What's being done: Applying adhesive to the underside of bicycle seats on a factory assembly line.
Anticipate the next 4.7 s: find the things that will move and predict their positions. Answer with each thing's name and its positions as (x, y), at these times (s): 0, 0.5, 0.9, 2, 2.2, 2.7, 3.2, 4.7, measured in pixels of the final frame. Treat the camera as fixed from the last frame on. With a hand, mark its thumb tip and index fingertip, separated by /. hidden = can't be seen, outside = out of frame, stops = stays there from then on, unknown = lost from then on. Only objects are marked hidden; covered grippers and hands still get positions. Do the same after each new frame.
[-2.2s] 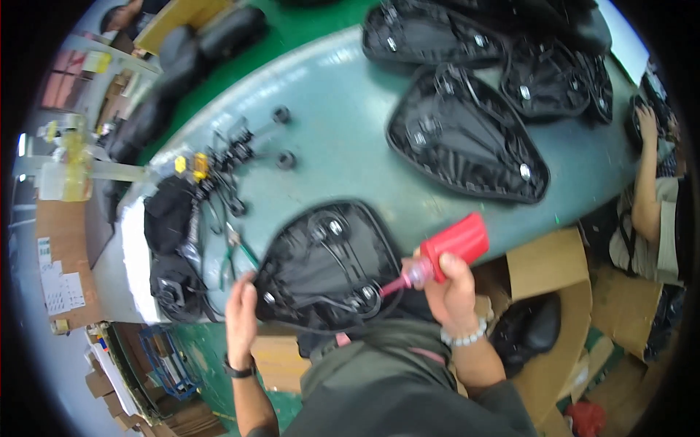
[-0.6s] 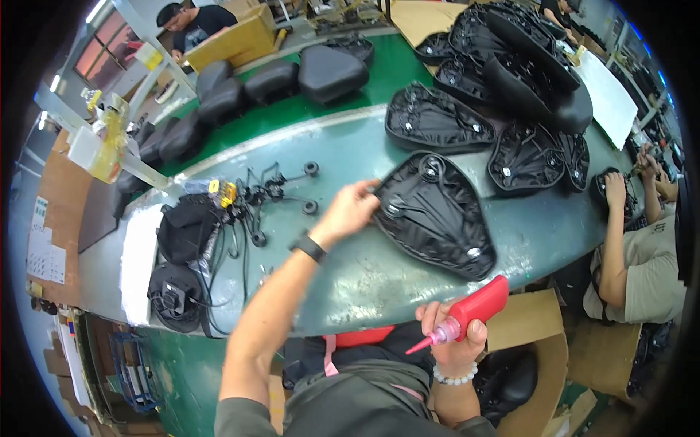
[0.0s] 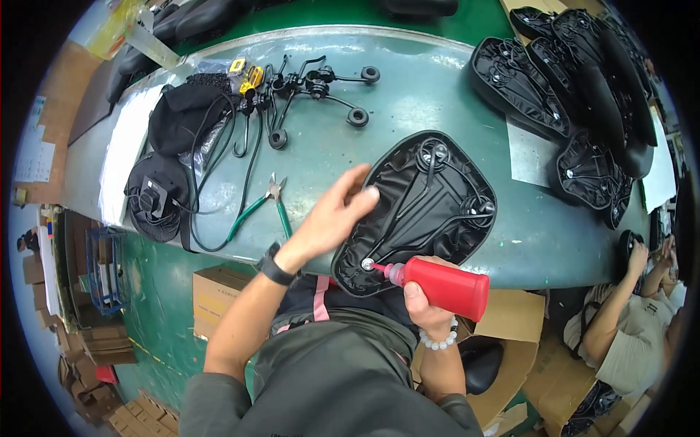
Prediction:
red adhesive bottle: (441, 286) (437, 288) (520, 299) (488, 269) (486, 274) (486, 270) (511, 270) (502, 307)
black bicycle seat: (416, 212) (415, 211) (378, 231) (416, 233) (414, 235) (411, 236) (383, 239) outside
black bicycle seat: hidden hidden hidden (536, 231) (536, 231) (536, 231) (536, 231) (419, 220)
left hand: (373, 194)/(368, 169) (373, 210)/(366, 180) (334, 205)/(335, 172) (348, 256)/(326, 195) (345, 256)/(322, 193) (342, 254)/(321, 192) (276, 272)/(284, 245) (436, 160)/(435, 139)
right hand: (402, 283)/(410, 267) (399, 285)/(404, 270) (504, 305)/(495, 269) (461, 260)/(463, 252) (454, 272)/(456, 264) (459, 273)/(463, 263) (511, 277)/(488, 258) (481, 322)/(467, 274)

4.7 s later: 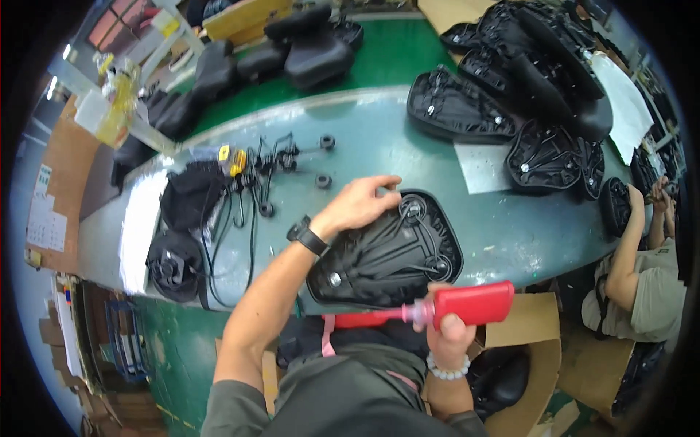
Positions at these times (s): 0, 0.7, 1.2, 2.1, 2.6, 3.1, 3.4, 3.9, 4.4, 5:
red adhesive bottle: (468, 305) (378, 313) (380, 312) (514, 287) (438, 288) (426, 287) (445, 305) (441, 315) (464, 289) (464, 279)
black bicycle seat: (388, 251) (380, 258) (382, 256) (394, 255) (354, 275) (348, 278) (350, 281) (343, 280) (352, 289) (349, 132)
left hand: (394, 199)/(393, 182) (347, 251)/(348, 229) (334, 251)/(329, 226) (335, 253)/(337, 233) (350, 292)/(339, 251) (354, 298)/(337, 254) (354, 299)/(337, 255) (353, 299)/(336, 255) (284, 299)/(286, 284) (316, 145)/(312, 146)
right hand: (445, 320)/(433, 285) (351, 303)/(360, 286) (352, 303)/(360, 287) (509, 286)/(495, 263) (416, 277)/(420, 266) (397, 276)/(406, 263) (419, 301)/(419, 293) (411, 316)/(412, 310) (467, 292)/(443, 285) (461, 290)/(440, 281)

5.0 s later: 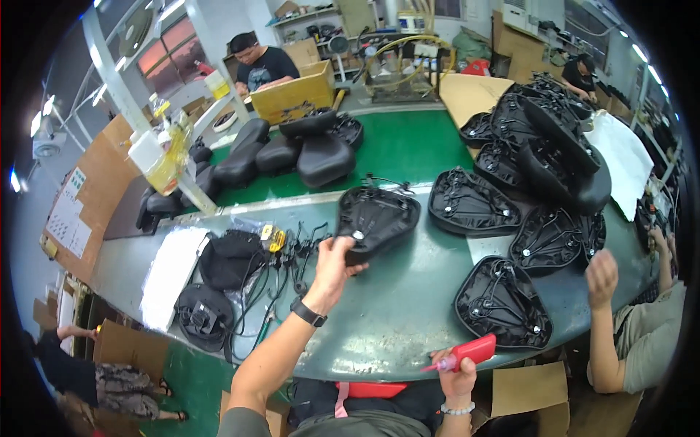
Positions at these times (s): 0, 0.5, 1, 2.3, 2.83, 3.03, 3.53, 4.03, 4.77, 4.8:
red adhesive bottle: (469, 353) (470, 361) (516, 377) (485, 360) (482, 367) (470, 363) (428, 369) (411, 372) (488, 363) (486, 359)
black bicycle seat: (375, 221) (354, 150) stops
black bicycle seat: (501, 303) (501, 303) (471, 308) (421, 319) (421, 319) (421, 319) (396, 323) (393, 325) (353, 339) (354, 339)
left hand: (350, 239)/(346, 238) (450, 299)/(437, 280) (432, 287)/(434, 272) (333, 338)/(327, 336) (322, 355)/(317, 352) (355, 364)/(347, 349) (350, 344)/(351, 324) (350, 349)/(352, 327) (304, 339)/(306, 319) (303, 338)/(301, 315)
right hand: (466, 363)/(448, 355) (463, 374)/(442, 365) (513, 395)/(493, 376) (479, 373)/(462, 348) (470, 379)/(460, 351) (442, 372)/(450, 346) (393, 368)/(409, 351) (381, 368)/(390, 357) (472, 365)/(466, 350) (472, 357)/(467, 345)

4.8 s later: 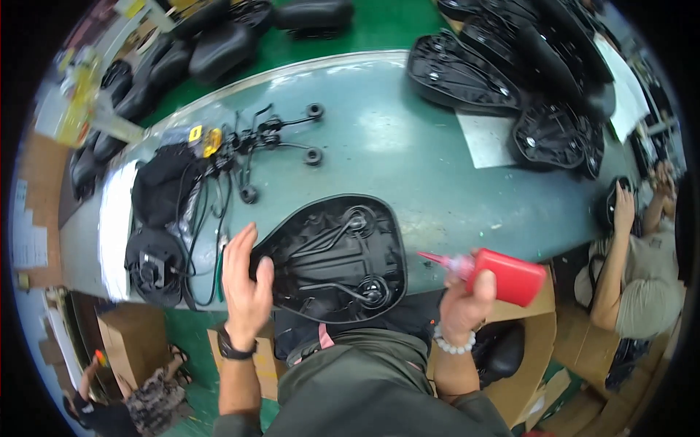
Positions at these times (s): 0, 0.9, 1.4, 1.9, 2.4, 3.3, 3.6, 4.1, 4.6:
red adhesive bottle: (503, 275) (418, 265) (439, 288) (461, 271) (489, 249) (438, 256) (450, 263) (458, 260) (487, 289)
black bicycle seat: (332, 259) (355, 251) (363, 253) (351, 252) (350, 253) outside stops
black bicycle seat: (558, 74) (558, 74) (558, 74) (558, 74) (558, 74) (558, 74) (513, 118) (366, 141) (364, 243)
left hand: (264, 264)/(255, 234) (335, 271)/(316, 235) (335, 271)/(315, 235) (275, 279)/(255, 236) (272, 309)/(274, 285) (406, 109)/(399, 97) (540, 120)/(480, 87) (303, 119)/(295, 104) (319, 216)/(321, 203)
right hand: (487, 272)/(476, 253) (386, 255)/(397, 238) (406, 291)/(409, 281) (442, 275)/(436, 266) (495, 255)/(460, 245) (430, 276)/(408, 262) (444, 276)/(419, 268) (453, 274)/(427, 265) (481, 304)/(451, 272)

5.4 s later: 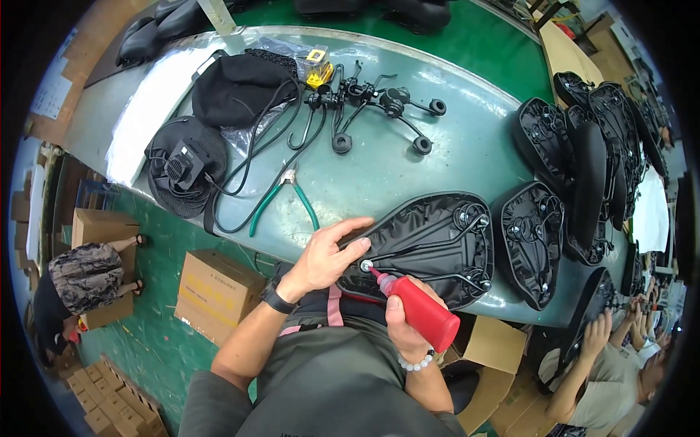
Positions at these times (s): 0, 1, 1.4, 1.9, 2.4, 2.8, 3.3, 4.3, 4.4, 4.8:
red adhesive bottle: (421, 312) (475, 277) (462, 267) (471, 278) (476, 301) (498, 305) (503, 304) (519, 353) (524, 365) (533, 344)
black bicycle seat: (421, 251) (417, 251) (424, 249) (427, 252) (432, 255) (387, 245) (422, 160) (486, 30) stops
black bicycle seat: hidden hidden hidden (589, 245) (589, 245) (589, 245) (589, 245) (566, 264) (537, 236) (418, 257)
left hand: (366, 243)/(369, 222) (403, 255)/(396, 222) (391, 251)/(392, 226) (391, 249)/(389, 225) (393, 249)/(392, 226) (280, 217)/(277, 201) (308, 211)/(305, 186) (537, 243)/(531, 202) (464, 234)/(462, 187) (400, 350)/(394, 317)
right hand: (388, 296)/(399, 282) (455, 262)/(461, 250) (443, 254)/(451, 242) (451, 269)/(456, 258) (455, 297)/(458, 290) (489, 304)/(479, 290) (496, 319)/(475, 301) (505, 375)/(496, 350) (509, 389)/(504, 361) (529, 369)/(509, 341)

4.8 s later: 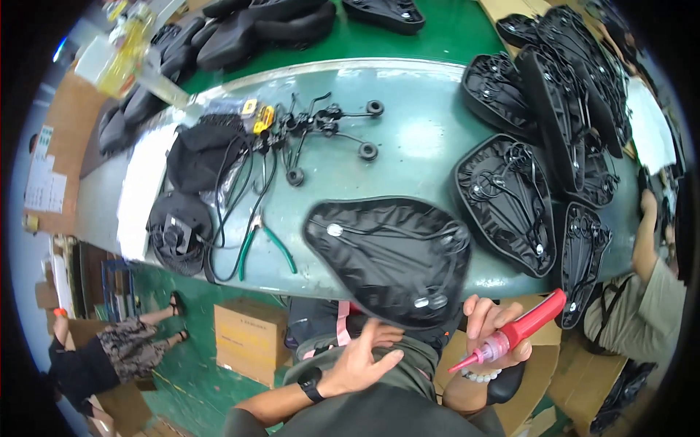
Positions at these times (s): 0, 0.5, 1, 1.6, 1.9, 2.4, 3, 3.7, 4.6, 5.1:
red adhesive bottle: (527, 324) (432, 337) (421, 325) (508, 337) (474, 288) (449, 275) (465, 306) (481, 284) (491, 297) (532, 330)
black bicycle seat: (394, 260) (411, 261) (407, 263) (371, 264) (384, 261) (391, 258) (395, 261) (358, 258) outside outside
black bicycle seat: (505, 202) (505, 202) (505, 202) (505, 202) (505, 202) (505, 202) (505, 202) (505, 202) (505, 202) (502, 221)
left hand: (401, 354)/(390, 322) (388, 324)/(382, 309) (366, 306)/(346, 258) (288, 260)/(297, 244) (382, 291)/(360, 243) (380, 294)/(358, 245) (378, 293)/(355, 242) (270, 263)/(270, 248) (445, 117)/(432, 105) (456, 199)/(435, 163)
right hand: (528, 353)/(495, 327) (391, 328)/(412, 303) (385, 316)/(396, 301) (496, 345)/(487, 306) (446, 276)/(448, 263) (423, 262)/(436, 245) (435, 304)/(440, 297) (476, 288)/(452, 277) (489, 302)/(466, 292) (528, 350)/(505, 321)

